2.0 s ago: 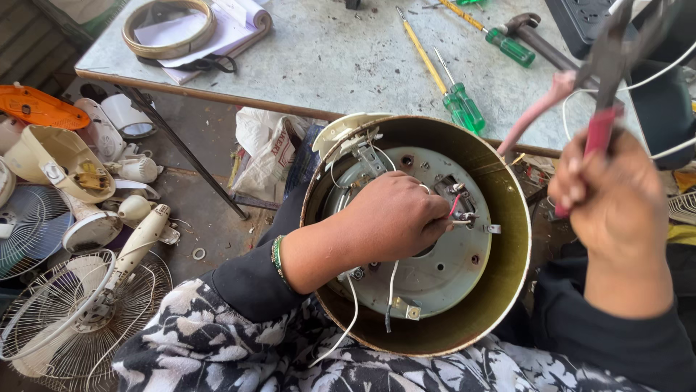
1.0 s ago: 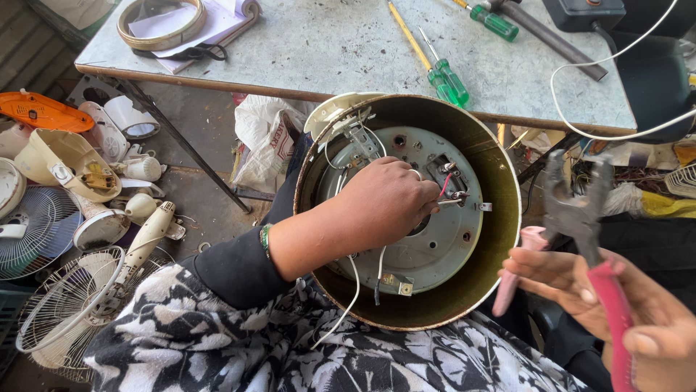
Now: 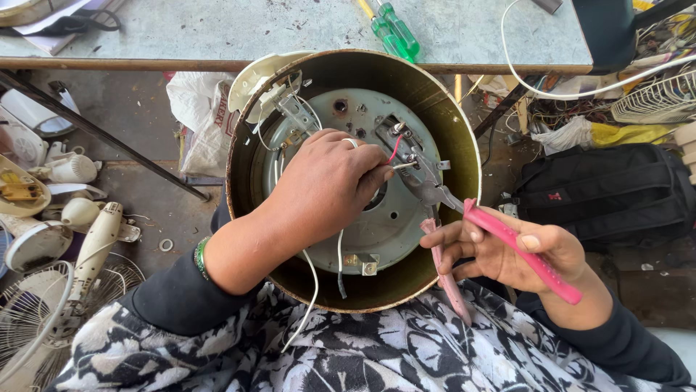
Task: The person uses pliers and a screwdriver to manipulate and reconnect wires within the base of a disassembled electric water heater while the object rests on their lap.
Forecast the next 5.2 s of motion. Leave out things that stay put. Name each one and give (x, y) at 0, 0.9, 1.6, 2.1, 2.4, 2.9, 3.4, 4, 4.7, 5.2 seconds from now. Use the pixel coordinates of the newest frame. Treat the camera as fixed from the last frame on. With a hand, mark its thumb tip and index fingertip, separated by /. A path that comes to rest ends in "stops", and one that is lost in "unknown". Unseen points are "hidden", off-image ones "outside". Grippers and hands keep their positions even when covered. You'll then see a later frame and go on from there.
pliers with pink and red handles: (451, 212) (441, 203) (440, 209) (448, 209) (464, 233) (461, 217) (455, 205) (443, 196) (443, 205) (458, 208)
round electric heater base: (353, 181) (362, 183) (372, 183) (362, 186) (359, 185) (353, 187) (353, 191) (353, 194) (359, 191) (359, 165)
red and white wires: (391, 159) (405, 168) (412, 169) (408, 173) (403, 175) (399, 174) (398, 175) (401, 185) (408, 194) (385, 124)
left hand: (389, 173)/(377, 170) (386, 188)/(371, 183) (382, 192)/(374, 189) (382, 193)/(371, 190) (374, 190)/(369, 187) (378, 187)/(372, 180) (375, 188)/(373, 182) (380, 198)/(376, 187) (378, 205)/(379, 197) (358, 152)/(358, 152)
right hand: (527, 238)/(483, 243) (518, 225)/(455, 207) (477, 241)/(422, 219) (468, 244)/(445, 256) (475, 273)/(456, 258) (498, 240)/(442, 224) (489, 224)/(432, 212) (474, 207)/(421, 207) (457, 222)/(424, 230) (472, 244)/(435, 226)

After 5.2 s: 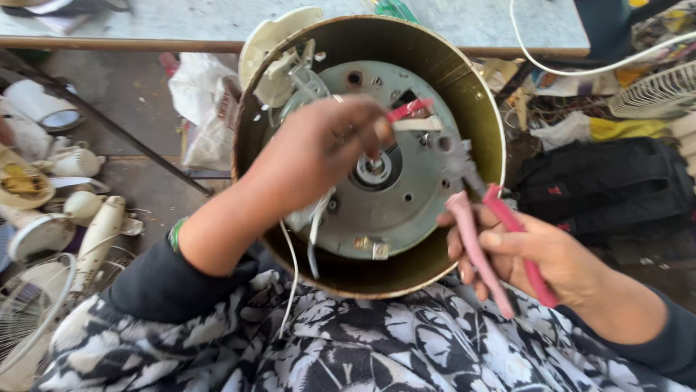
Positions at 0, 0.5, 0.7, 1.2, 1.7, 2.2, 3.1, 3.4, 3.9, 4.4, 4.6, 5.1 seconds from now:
pliers with pink and red handles: (474, 198) (472, 191) (455, 164) (424, 171) (425, 169) (422, 187) (419, 209) (425, 197) (425, 201) (426, 200) (426, 200) (423, 205)
round electric heater base: (370, 158) (375, 158) (382, 161) (379, 157) (378, 154) (384, 164) (381, 172) (381, 165) (379, 167) (378, 161) stops
red and white wires: (397, 117) (293, 65) (276, 64) (313, 141) (342, 97) (349, 105) (333, 119) (337, 121) (332, 106) (336, 106) (335, 110) (340, 108)
left hand: (374, 137)/(374, 139) (271, 86)/(295, 96) (255, 75)/(279, 81) (297, 163)/(313, 126) (212, 115)/(228, 86) outside (301, 156)/(271, 141) (305, 186)/(286, 172) (295, 184)/(297, 174) (283, 187)/(282, 174) (288, 203)/(286, 181) (299, 194)/(295, 164)
right hand: (489, 234)/(450, 218) (480, 227)/(455, 216) (465, 201)/(440, 190) (441, 199)/(421, 198) (443, 199)/(419, 201) (441, 219)/(413, 203) (435, 241)/(417, 235) (441, 231)/(419, 221) (441, 231)/(418, 218) (444, 235)/(417, 214) (445, 235)/(418, 211) (440, 236)/(416, 219)

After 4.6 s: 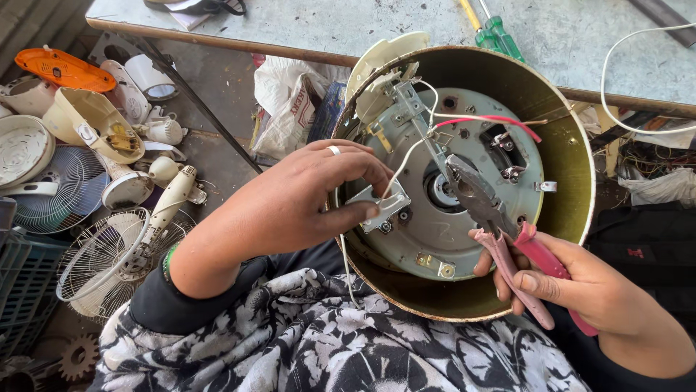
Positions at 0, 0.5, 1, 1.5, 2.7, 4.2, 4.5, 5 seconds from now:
pliers with pink and red handles: (505, 234) (499, 238) (500, 246) (507, 241) (501, 251) (503, 243) stops
red and white wires: (435, 127) (439, 125) (442, 125) (449, 115) (461, 116) (368, 79) (347, 131) (367, 170)
left hand: (377, 213)/(379, 191) (386, 205)/(388, 175) (391, 189)/(368, 183) (375, 217)/(359, 193) (360, 113)/(351, 98) (357, 127)/(356, 77) (326, 157)/(354, 111) (363, 170)/(381, 121)
right hand: (522, 277)/(492, 243) (513, 276)/(486, 251) (515, 280)/(486, 250) (517, 279)/(488, 243) (517, 288)/(488, 266) (517, 282)/(491, 263) (521, 283)/(493, 263) (517, 278)/(489, 259)

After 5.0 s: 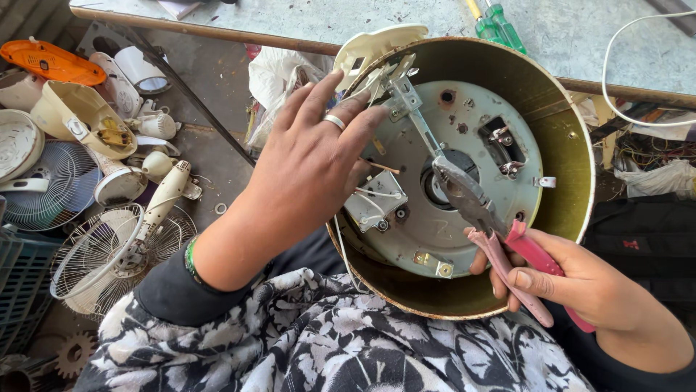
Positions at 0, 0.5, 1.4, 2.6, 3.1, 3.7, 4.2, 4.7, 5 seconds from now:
pliers with pink and red handles: (498, 234) (496, 241) (500, 241) (489, 251) (495, 244) stops
red and white wires: (364, 166) (364, 178) (358, 192) (362, 172) (343, 151) (360, 126) (370, 120) (386, 122) (405, 114)
left hand: (360, 166)/(377, 115) (368, 153)/(376, 141) (349, 167)/(346, 153) (380, 173)/(369, 144) (354, 164)/(343, 94) (404, 227)/(377, 166) (384, 229)/(371, 175) (390, 222)/(385, 190) (388, 222)/(382, 210)
right hand: (516, 273)/(488, 253) (513, 279)/(486, 259) (515, 277)/(486, 244) (504, 289)/(478, 264) (512, 280)/(485, 253) (507, 282)/(479, 258) stops

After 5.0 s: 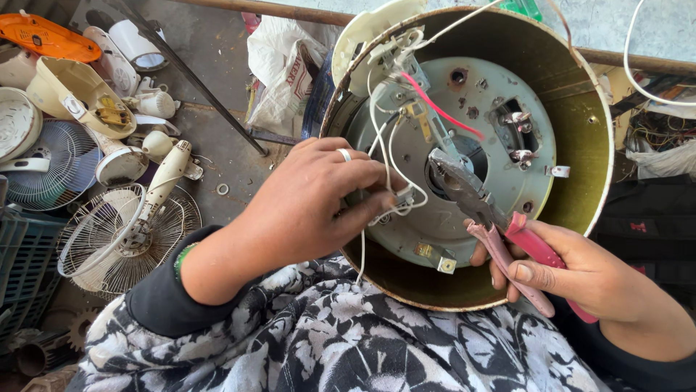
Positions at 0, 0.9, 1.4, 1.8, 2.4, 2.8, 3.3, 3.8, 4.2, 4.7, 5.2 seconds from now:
pliers with pink and red handles: (498, 229) (508, 228) (516, 230) (515, 237) (515, 234) (514, 225) (525, 206) (521, 209) (520, 213) (522, 218) (521, 223)
round electric heater base: (468, 159) (468, 145) (463, 151) (460, 153) (459, 154) (455, 152) (452, 157) stops
red and white wires: (411, 87) (434, 109) (431, 108) (411, 91) (394, 90) (390, 88) (386, 84) stops
left hand: (390, 206)/(385, 193) (362, 268)/(399, 242) (389, 266)/(394, 226) (364, 201)/(375, 173) (368, 194)/(366, 162) (374, 207)/(374, 162) (368, 226)/(373, 180) (374, 184)/(361, 150) (385, 182)/(351, 174) (383, 170)/(358, 173) (388, 171)/(366, 171)
right hand: (516, 266)/(487, 243) (521, 264)/(497, 235) (527, 270)/(496, 237) (527, 283)/(500, 245) (529, 276)/(498, 241) (530, 266)/(498, 236) (538, 242)/(498, 207) (534, 253)/(497, 213) (534, 257)/(497, 222) (533, 264)/(496, 223) (530, 266)/(496, 226)

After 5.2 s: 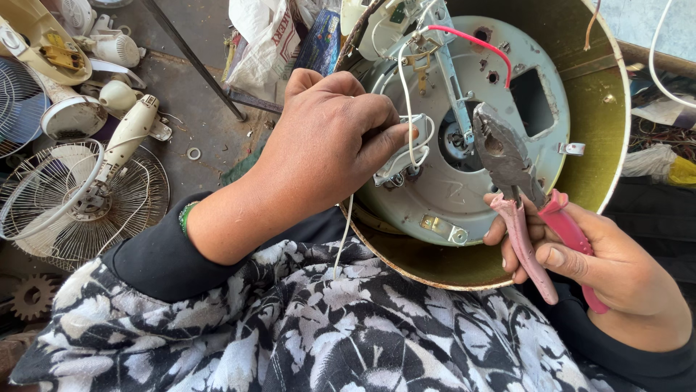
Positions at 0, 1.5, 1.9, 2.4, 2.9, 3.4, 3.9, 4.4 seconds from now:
pliers with pink and red handles: (531, 204) outside outside outside outside outside outside outside
left hand: (409, 137)/(383, 136) (405, 143)/(386, 133) (408, 143)/(387, 133) (404, 146)/(382, 140) (399, 149)/(387, 139) (403, 147)/(383, 138) (396, 129)/(388, 131) (376, 150)/(399, 120)
right hand: (539, 246)/(502, 207) (687, 135)/(663, 94) outside outside outside outside (643, 4)/outside (444, 144)/(427, 111)

